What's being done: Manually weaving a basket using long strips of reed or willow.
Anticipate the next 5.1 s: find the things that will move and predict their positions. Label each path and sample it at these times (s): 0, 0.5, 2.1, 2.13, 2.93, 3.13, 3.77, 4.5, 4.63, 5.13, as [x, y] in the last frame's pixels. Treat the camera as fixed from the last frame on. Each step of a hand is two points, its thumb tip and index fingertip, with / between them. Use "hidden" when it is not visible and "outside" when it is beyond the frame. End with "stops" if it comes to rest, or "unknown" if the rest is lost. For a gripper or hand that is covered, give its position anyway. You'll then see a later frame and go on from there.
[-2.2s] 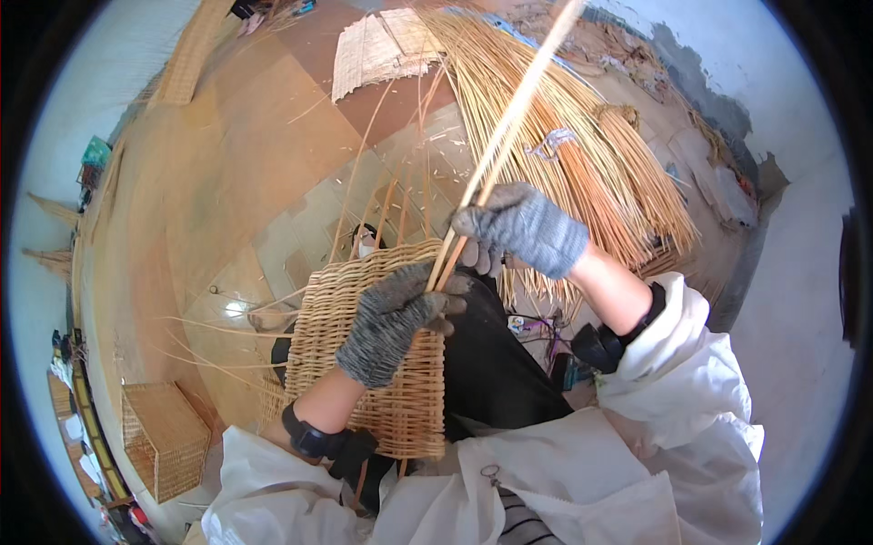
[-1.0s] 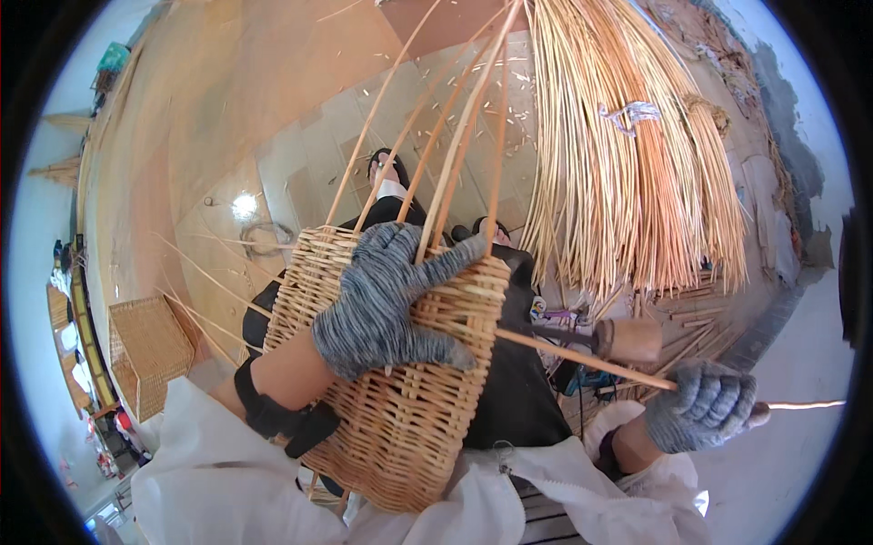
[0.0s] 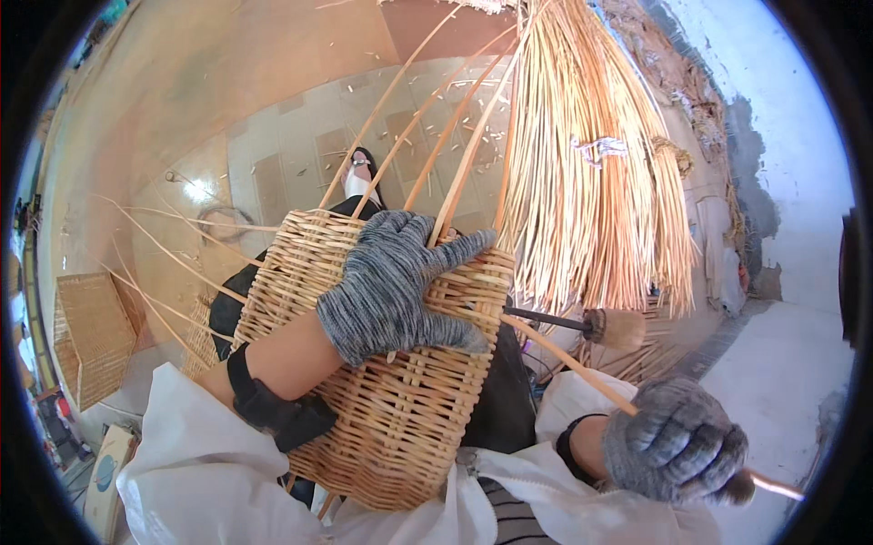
woven wicker basket base: [374, 352] [377, 359] [402, 334] [399, 331] [379, 312] [374, 337] [377, 367] [382, 334] [383, 335] [373, 329]
wooden-handled metal awl: [593, 327] [575, 342] [577, 401] [576, 398] [545, 342] [527, 361] [545, 349] [567, 333] [567, 333] [526, 314]
long tan willow rod: [628, 406] [656, 323] stops
long pale willow rod: [480, 125] [493, 116] [509, 174] [509, 173] [507, 160] [515, 153] [683, 361] [623, 379] [624, 380] [608, 344]
left hand: [470, 345]/[484, 236] [470, 359]/[478, 252] [456, 397]/[475, 280] [456, 395]/[474, 278] [454, 378]/[462, 261] [451, 377]/[463, 264] [474, 355]/[544, 339] [454, 341]/[472, 240] [455, 348]/[476, 241] [458, 347]/[476, 233]
right hand: [739, 483]/[692, 473] [573, 368]/[593, 334] [577, 422]/[563, 381] [578, 420]/[561, 379] [547, 358]/[527, 315] [542, 395]/[529, 389] [602, 400]/[587, 350] [635, 381]/[615, 367] [633, 379]/[619, 358] [544, 346]/[557, 339]

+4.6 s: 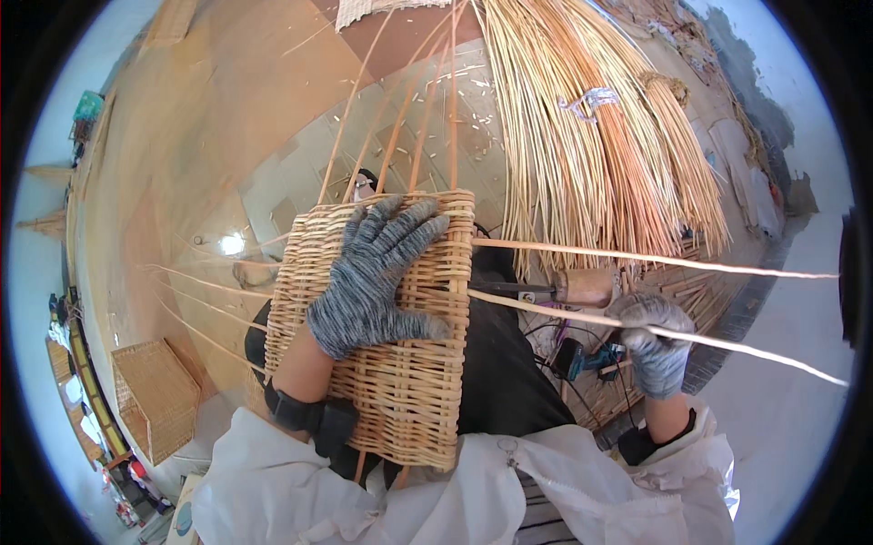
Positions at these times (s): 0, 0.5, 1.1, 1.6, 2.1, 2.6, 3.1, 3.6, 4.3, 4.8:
woven wicker basket base: [375, 324] [369, 322] [370, 324] [377, 314] [382, 306] [387, 300] [378, 287] [371, 283] [370, 304] [387, 291]
wooden-handled metal awl: [563, 289] [518, 280] [535, 289] [559, 368] [545, 375] [544, 375] [549, 339] [513, 320] [516, 303] [572, 291]
long pale willow rod: [657, 331] [631, 295] stops
left hand: [448, 326]/[442, 221] [452, 324]/[444, 215] [457, 325]/[449, 216] [438, 379]/[433, 259] [442, 374]/[436, 256] [442, 381]/[435, 254] [446, 376]/[434, 250] [443, 373]/[428, 248] [443, 327]/[422, 226] [436, 329]/[406, 234]
right hand: [639, 324]/[625, 304] [539, 308]/[547, 297] [542, 304]/[548, 284] [574, 406]/[557, 357] [561, 399]/[544, 362] [561, 394]/[541, 363] [574, 356]/[548, 328] [544, 329]/[515, 306] [506, 322]/[543, 311] [537, 311]/[547, 306]

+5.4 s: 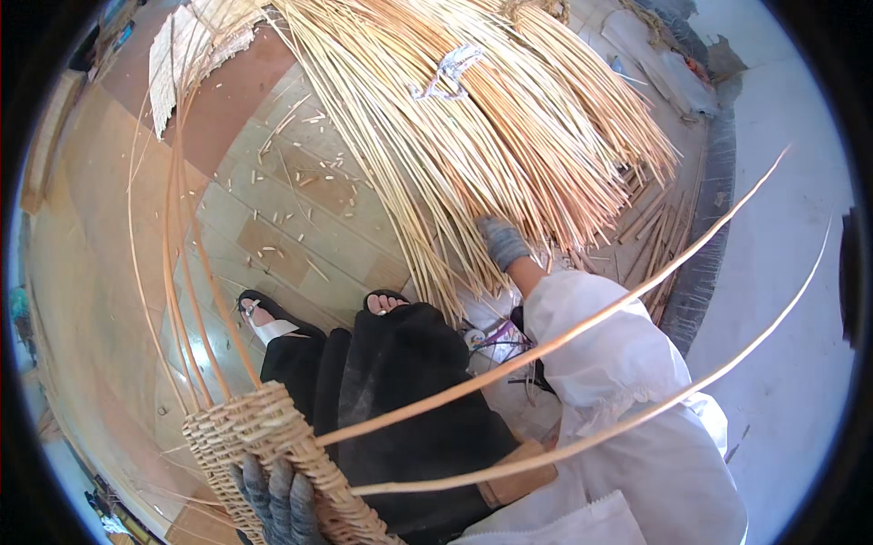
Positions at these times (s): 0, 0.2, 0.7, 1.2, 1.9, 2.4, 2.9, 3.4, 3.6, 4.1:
woven wicker basket base: [280, 484] [273, 478] [267, 473] [273, 479] [277, 481] [295, 508] [295, 500] [299, 479] [298, 503] outside
long slender willow rod: hidden hidden hidden hidden [493, 253] [545, 323] [667, 327] hidden hidden hidden
thick orange willow rod: hidden hidden hidden hidden [496, 256] [554, 323] [672, 332] hidden hidden hidden
long golden willow rod: hidden hidden hidden hidden [490, 251] [540, 323] [663, 327] hidden hidden hidden
left hand: outside/[299, 477] outside/[298, 473] outside/[301, 480] outside/[297, 478] [373, 543]/[290, 478] [368, 519]/[289, 463] [354, 492]/[280, 436] [362, 465]/[291, 402] [315, 492]/[267, 428] outside
right hand: [482, 231]/[477, 224] [474, 206]/[473, 203] [455, 248]/[456, 231] [480, 221]/[482, 221] [487, 285]/[487, 277] [565, 382]/[565, 373] [669, 395]/[659, 410] unknown

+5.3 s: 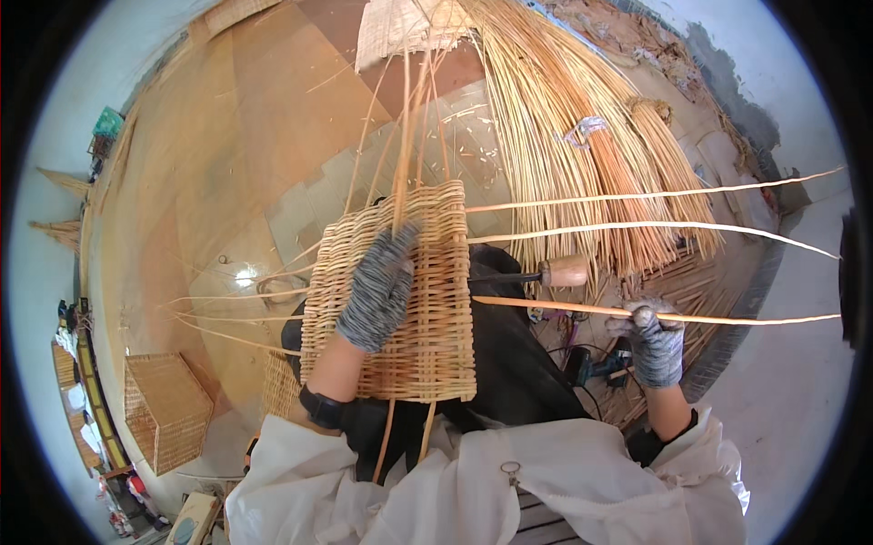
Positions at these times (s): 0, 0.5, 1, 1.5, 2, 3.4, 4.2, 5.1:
woven wicker basket base: [396, 297] [395, 292] [384, 296] [385, 301] [394, 295] [397, 292] [406, 284] [403, 260]
wooden-handled metal awl: [548, 274] [548, 274] [548, 274] [548, 274] [548, 274] [510, 271] [551, 319] [528, 273]
long slender willow rod: [406, 123] [423, 144] [432, 127] [629, 114] [668, 304] [619, 294] [623, 259] [623, 259]
thick orange willow rod: [662, 316] [646, 295] [606, 185] [508, 118] [425, 138] [454, 167] [467, 155] [454, 144]
long golden willow rod: [412, 123] [417, 145] [428, 127] [503, 118] [420, 139] [439, 167] [459, 152] [451, 144]
left hand: [411, 261]/[416, 218] [416, 260]/[397, 218] [419, 283]/[420, 222] [432, 286]/[454, 239] [453, 314]/[431, 230] [463, 321]/[445, 239] [478, 343]/[456, 246] [460, 318]/[446, 226]
right hand: [637, 311]/[625, 310] [629, 291]/[624, 291] [545, 213]/[539, 221] [505, 241]/[491, 229] [637, 295]/[623, 298] [548, 299]/[540, 287] [576, 343]/[565, 325] [528, 279]/[523, 272]

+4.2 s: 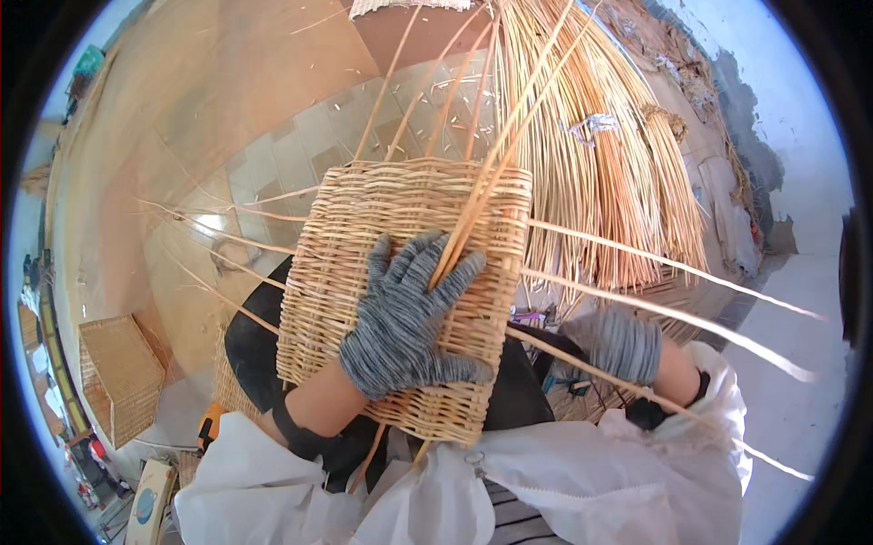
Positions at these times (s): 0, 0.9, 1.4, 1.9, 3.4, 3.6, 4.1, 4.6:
woven wicker basket base: [404, 293] [407, 265] [431, 265] [437, 262] [393, 237] [396, 238] [395, 284] [393, 294]
wooden-handled metal awl: [552, 341] [550, 303] [567, 381] [568, 382] [543, 338] [549, 317] [543, 315] [589, 327]
thick orange willow rod: [507, 150] [493, 132] [501, 166] [496, 162] [498, 152] [498, 131] [514, 119] [410, 160]
long golden willow rod: [498, 143] [489, 131] [497, 164] [493, 160] [493, 149] [494, 128] [508, 122] [396, 153]
left hand: [486, 376]/[474, 258] [465, 340]/[464, 231] [459, 379]/[467, 259] [457, 381]/[465, 257] [462, 369]/[461, 253] [466, 364]/[462, 241] [450, 283]/[457, 237] [368, 265]/[393, 239]
right hand: [574, 369]/[565, 347] [550, 311]/[539, 295] [569, 411]/[559, 368] [567, 410]/[552, 363] [562, 365]/[535, 339] [547, 336]/[517, 294] [574, 351]/[557, 326] [498, 360]/[497, 350]

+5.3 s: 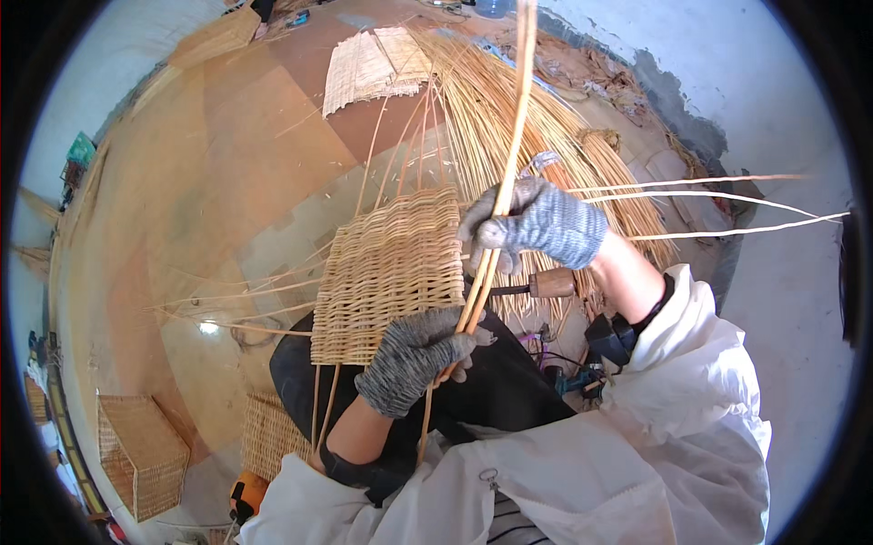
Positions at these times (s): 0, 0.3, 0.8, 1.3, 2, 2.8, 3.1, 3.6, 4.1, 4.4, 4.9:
woven wicker basket base: [393, 279] [399, 275] [400, 270] [397, 271] [410, 249] [407, 247] [401, 250] [402, 265] [405, 259] [413, 252] [415, 247]
thick orange willow rod: [507, 184] [640, 259] [642, 315] [619, 295] [556, 333] [597, 333] [587, 295] [619, 281] [605, 286] [602, 313] [590, 330]
long golden willow rod: [503, 184] [332, 144] [417, 171] [421, 168] [440, 199] [435, 200] [425, 184] [420, 172] [420, 178] [423, 184] [432, 204]
left hand: [470, 337]/[478, 319] [367, 253]/[367, 235] [456, 323]/[431, 248] [458, 327]/[436, 252] [465, 327]/[450, 266] [466, 321]/[447, 263] [463, 325]/[444, 256] [461, 324]/[443, 253] [461, 326]/[443, 255] [461, 332]/[444, 256] [466, 326]/[450, 264]
right hand: [474, 233]/[460, 228] [574, 298]/[562, 287] [612, 307]/[609, 305] [572, 300]/[576, 292] [636, 283]/[618, 307] [559, 320]/[551, 329] [585, 298]/[567, 297] [530, 306]/[516, 282] [575, 295]/[568, 279] [682, 283]/[660, 290] [606, 292]/[589, 292]

